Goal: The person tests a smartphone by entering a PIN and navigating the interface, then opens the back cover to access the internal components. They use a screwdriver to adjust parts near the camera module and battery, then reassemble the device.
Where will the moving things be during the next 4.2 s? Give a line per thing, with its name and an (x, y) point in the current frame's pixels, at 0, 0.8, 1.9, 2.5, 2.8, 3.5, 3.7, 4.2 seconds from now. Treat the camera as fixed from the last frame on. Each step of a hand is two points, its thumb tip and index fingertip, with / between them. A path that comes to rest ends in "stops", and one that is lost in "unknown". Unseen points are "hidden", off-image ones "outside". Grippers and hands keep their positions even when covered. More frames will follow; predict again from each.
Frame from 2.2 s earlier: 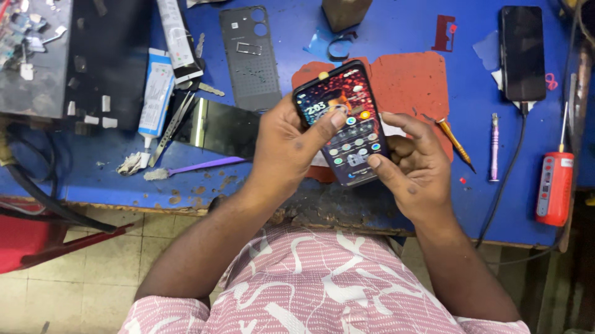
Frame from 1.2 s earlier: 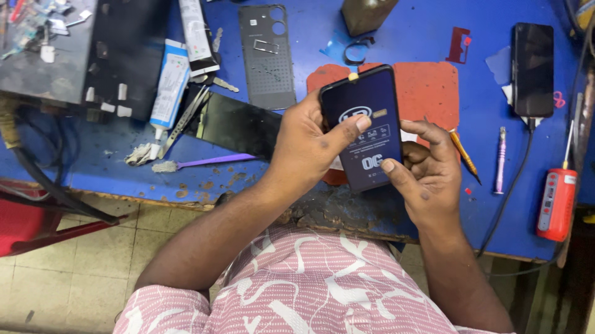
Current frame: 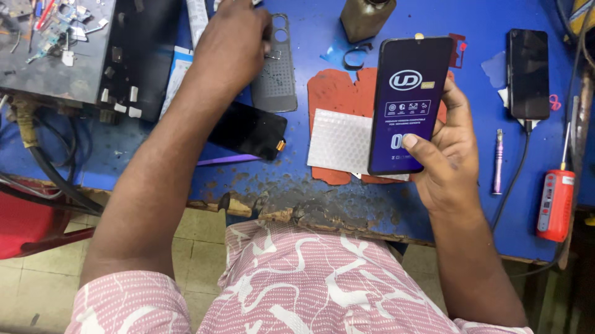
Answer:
smartphone with open back: (409, 106) (413, 116) (403, 120) (378, 128) (378, 135) (391, 158) (378, 155) (364, 151)
small SIM card tray: (272, 55) hidden (356, 95) hidden hidden hidden hidden hidden
left hand: (266, 41)/(264, 29) (306, 50)/(303, 41) (351, 94)/(362, 54) (340, 105)/(341, 83) (302, 82)/(307, 70) (362, 207)/(348, 125) (354, 194)/(343, 116) (354, 156)/(360, 98)
right hand: (404, 136)/(435, 78) (423, 129)/(433, 79) (401, 137)/(430, 79) (388, 146)/(410, 91) (385, 139)/(384, 132) (391, 165)/(391, 162) (383, 162)/(382, 153) (376, 179)/(372, 154)

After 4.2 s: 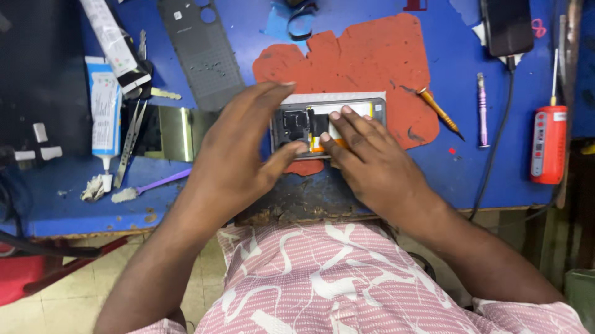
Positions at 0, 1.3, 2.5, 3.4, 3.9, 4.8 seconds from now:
smartphone with open back: (329, 128) (351, 132) (351, 132) (351, 132) (336, 130) (316, 127)
gold precision screwdriver: (440, 113) (364, 47) (203, 20) (220, 23) (347, 89) (338, 113)
left hand: (303, 153)/(290, 86) (240, 96)/(251, 85) (109, 46)/(124, 38) (137, 51)/(146, 44) (288, 126)/(276, 102) (289, 123)/(279, 117)
right hand: (341, 165)/(330, 140) (364, 51)/(397, 19) (218, 26)/outside (235, 31)/outside (348, 99)/(387, 78) (339, 123)/(364, 102)

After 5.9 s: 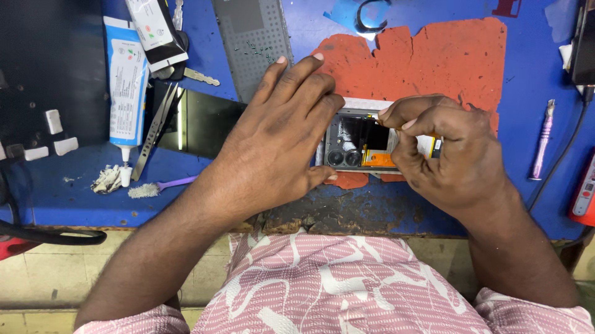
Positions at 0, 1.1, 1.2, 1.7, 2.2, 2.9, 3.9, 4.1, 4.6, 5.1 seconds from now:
gold precision screwdriver: (409, 126) (398, 119) (403, 114) (398, 119) (399, 113) (332, 18) (318, 27) (342, 37) (429, 98) (423, 109)
left hand: (333, 180)/(335, 100) (329, 177)/(334, 102) (331, 178)/(334, 102) (329, 178)/(334, 102) (333, 179)/(335, 99) (234, 34)/(236, 29) (221, 28)/(236, 27) (253, 56)/(256, 33) (348, 128)/(341, 112) (342, 128)/(334, 117)
right hand: (395, 126)/(419, 129) (379, 128)/(402, 114) (377, 126)/(404, 108) (380, 130)/(396, 116) (381, 121)/(401, 97) (324, 33)/outside (300, 42)/(315, 4) (327, 47)/(354, 16) (408, 103)/(465, 81) (402, 111)/(450, 103)

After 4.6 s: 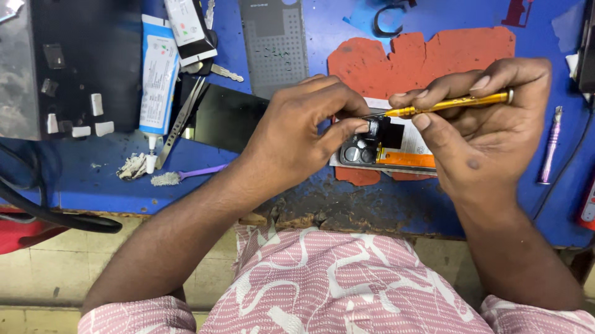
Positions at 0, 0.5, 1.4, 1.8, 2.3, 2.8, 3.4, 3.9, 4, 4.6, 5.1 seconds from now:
gold precision screwdriver: (444, 104) (439, 114) (433, 118) (432, 116) (406, 118) (394, 117) (387, 109) (388, 109) (387, 110) (386, 113) (414, 124)
left hand: (366, 129)/(360, 114) (360, 130)/(353, 118) (358, 127)/(351, 116) (346, 111)/(337, 104) (340, 99)/(331, 95) (339, 98)/(330, 92) (338, 104)/(328, 96) (341, 109)/(331, 98) (340, 111)/(331, 101) (344, 121)/(332, 107) (349, 127)/(332, 111)
right hand: (424, 108)/(479, 89) (418, 115)/(464, 108) (416, 120)/(459, 108) (412, 120)/(456, 107) (385, 116)/(414, 108) (375, 121)/(404, 100) (365, 120)/(388, 97) (366, 121)/(395, 103) (363, 123)/(387, 110) (367, 121)/(387, 97) (396, 123)/(443, 108)

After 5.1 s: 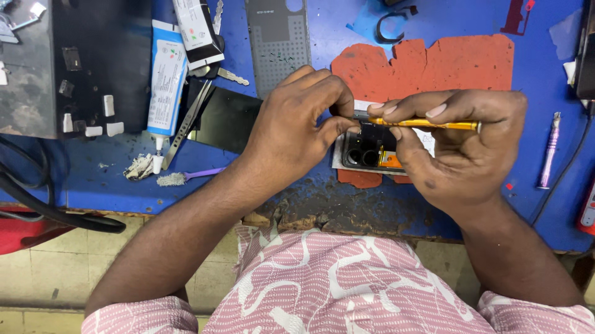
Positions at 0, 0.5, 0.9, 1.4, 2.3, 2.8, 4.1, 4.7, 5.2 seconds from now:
gold precision screwdriver: (420, 124) (412, 128) (402, 131) (382, 129) hidden hidden (441, 129) (409, 145) hidden
left hand: (355, 127)/(338, 112) (360, 135)/(343, 112) (335, 123)/(337, 95) (300, 77)/(302, 68) (255, 58)/(253, 56) (276, 61)/(274, 33) (363, 121)/(353, 87) (360, 133)/(342, 58) (252, 17)/(242, 18)
right hand: (401, 123)/(449, 108) (386, 130)/(437, 117) (385, 129)/(407, 117) (377, 137)/(391, 130) (354, 135)/(356, 119) (361, 131)/(366, 112) (416, 130)/(470, 116) (383, 148)/(409, 138) (364, 148)/(384, 139)

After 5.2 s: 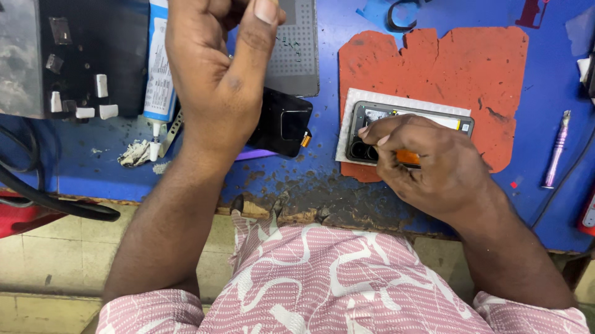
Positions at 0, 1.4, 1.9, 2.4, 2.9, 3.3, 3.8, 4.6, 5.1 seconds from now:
gold precision screwdriver: hidden hidden (394, 135) (459, 143) (453, 141) (454, 134) (389, 169) hidden hidden
left hand: (269, 0)/(258, 1) (298, 50)/(291, 39) (349, 84)/(338, 64) (367, 106)/(363, 81) (372, 108)/(366, 79) (380, 115)/(381, 64) outside/(251, 31) (265, 32)/(259, 21) (261, 46)/(262, 15)
right hand: (374, 144)/(397, 135) (361, 157)/(363, 140) (368, 142)/(390, 118) (432, 139)/(493, 142) (428, 144)/(475, 146) (423, 137)/(473, 125) (376, 173)/(395, 172) (367, 187)/(372, 168) (358, 185)/(357, 170)

